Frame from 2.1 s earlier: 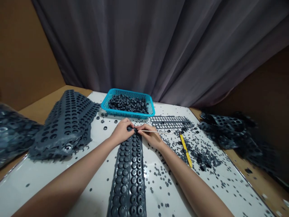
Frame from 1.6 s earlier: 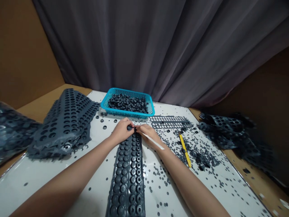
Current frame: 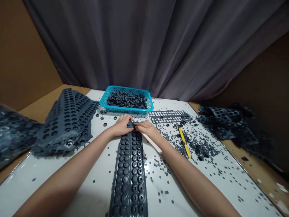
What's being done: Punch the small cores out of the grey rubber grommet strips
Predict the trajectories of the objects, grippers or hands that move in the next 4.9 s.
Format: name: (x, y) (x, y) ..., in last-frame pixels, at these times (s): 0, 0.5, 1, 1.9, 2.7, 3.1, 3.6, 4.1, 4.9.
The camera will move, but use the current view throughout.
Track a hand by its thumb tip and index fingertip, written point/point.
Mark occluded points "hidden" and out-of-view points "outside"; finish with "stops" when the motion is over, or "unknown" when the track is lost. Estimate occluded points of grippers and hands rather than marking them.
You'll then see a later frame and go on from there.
thin pale wooden stick: (151, 141) (157, 128) (155, 137) (156, 137) (158, 145) (157, 143) (156, 152) (162, 142) (159, 157)
left hand: (132, 128)/(132, 122) (131, 129)/(131, 126) (132, 132)/(132, 130) (131, 134)/(131, 130) (132, 136)/(131, 128) (132, 136)/(132, 128) (132, 136)/(131, 128) (132, 136)/(132, 128) (132, 139)/(132, 128)
right hand: (137, 129)/(135, 130) (139, 130)/(139, 131) (139, 134)/(137, 135) (139, 135)/(139, 135) (140, 135)/(139, 135) (138, 139)/(137, 139) (136, 138)/(136, 138) (141, 137)/(140, 137) (138, 143)/(136, 143)

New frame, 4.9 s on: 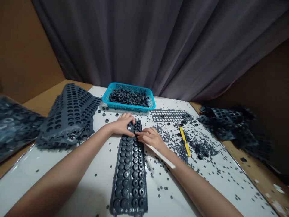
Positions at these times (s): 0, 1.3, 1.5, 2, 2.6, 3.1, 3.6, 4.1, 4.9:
thin pale wooden stick: (159, 154) (159, 147) (160, 155) (157, 151) (163, 141) (162, 160) (163, 143) (162, 149) (160, 159)
left hand: (133, 136)/(133, 125) (133, 135)/(133, 125) (133, 136)/(133, 125) (133, 136)/(133, 125) (134, 136)/(134, 125) (134, 141)/(134, 125) stops
right hand: (139, 140)/(137, 140) (139, 141)/(138, 140) (139, 140)/(138, 140) (144, 132)/(141, 132) (141, 141)/(141, 141) (140, 146)/(138, 145) (142, 143)/(140, 142) (140, 145)/(139, 144) (138, 142)/(136, 141)

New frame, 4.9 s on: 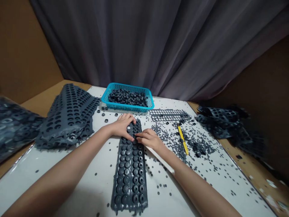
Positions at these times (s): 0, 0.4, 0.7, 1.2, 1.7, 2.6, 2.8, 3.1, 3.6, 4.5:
thin pale wooden stick: (159, 158) (166, 140) (169, 139) (160, 157) (160, 162) (153, 166) (159, 153) (162, 158) (163, 171) (164, 162)
left hand: (133, 141)/(134, 125) (133, 140)/(134, 125) (132, 139)/(132, 134) (130, 164)/(137, 153) (130, 164)/(136, 153) (129, 165)/(135, 155) (129, 165)/(136, 155) (130, 165)/(135, 153) (130, 165)/(136, 152) (128, 165)/(134, 161)
right hand: (138, 142)/(136, 141) (150, 127)/(147, 127) (149, 135)/(148, 136) (141, 150)/(140, 150) (139, 152)/(139, 152) (139, 146)/(137, 146) (145, 141)/(143, 143) (144, 157)/(142, 156) (140, 156)/(138, 155) (143, 160)/(142, 161)

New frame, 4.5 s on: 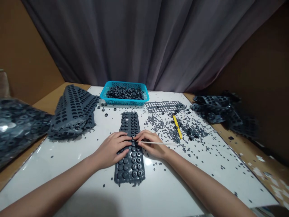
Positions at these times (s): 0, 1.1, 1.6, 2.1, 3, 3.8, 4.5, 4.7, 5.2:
thin pale wooden stick: (157, 143) (154, 147) (176, 121) (161, 135) (157, 136) (157, 137) (156, 141) (156, 142) (159, 160)
left hand: (127, 149)/(132, 145) (127, 150)/(133, 146) (127, 149)/(132, 146) (130, 137)/(131, 136) (131, 134)/(132, 135) (131, 134)/(132, 136) (131, 135)/(132, 136) (131, 134)/(132, 136) (129, 158)/(133, 151)
right hand: (139, 143)/(138, 144) (139, 132)/(137, 133) (158, 119)/(159, 122) (140, 133)/(140, 133) (138, 136)/(137, 136) (138, 137)/(137, 137) (138, 138)/(135, 138) (140, 135)/(137, 135) (138, 152)/(135, 152)

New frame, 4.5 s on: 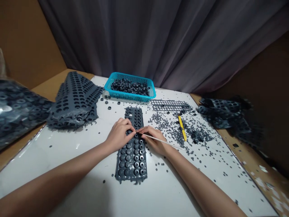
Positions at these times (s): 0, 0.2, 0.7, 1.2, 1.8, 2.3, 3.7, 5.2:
thin pale wooden stick: (162, 142) (162, 142) (164, 162) (161, 166) (163, 173) (165, 155) (167, 157) (169, 164)
left hand: (134, 131)/(135, 133) (134, 131)/(135, 133) (131, 156)/(136, 149) (131, 155)/(136, 151) (131, 155)/(137, 151) (130, 155)/(137, 149) (131, 155)/(137, 152) (131, 156)/(134, 155)
right hand: (143, 136)/(140, 135) (145, 134)/(142, 132) (142, 151)/(139, 151) (141, 150)/(138, 148) (141, 146)/(136, 144) (143, 149)/(141, 147) (143, 152)/(141, 151) (143, 161)/(142, 159)

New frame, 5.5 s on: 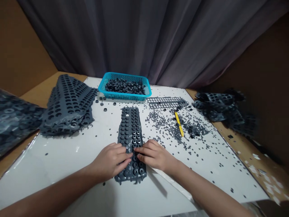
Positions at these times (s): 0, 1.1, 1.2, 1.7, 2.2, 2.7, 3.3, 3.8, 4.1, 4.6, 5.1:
thin pale wooden stick: (172, 181) (167, 162) (167, 163) (171, 178) (185, 140) (166, 186) (169, 194) (170, 206) (173, 181) (165, 183) (170, 204)
left hand: (130, 157)/(133, 157) (129, 159)/(135, 159) (129, 159)/(135, 159) (129, 159)/(134, 160) (128, 157)/(133, 159) (116, 135)/(115, 137) (118, 145)/(121, 140) (125, 173)/(126, 164) (126, 175)/(126, 164) (124, 175)/(125, 168) (123, 172)/(124, 159)
right hand: (141, 158)/(138, 159) (142, 161)/(141, 159) (142, 162)/(140, 159) (141, 157)/(138, 157) (166, 124)/(165, 123) (134, 180)/(134, 175) (134, 184)/(132, 181) (132, 179)/(134, 180) (142, 160)/(139, 160) (135, 187)/(133, 183) (132, 181)/(134, 182)

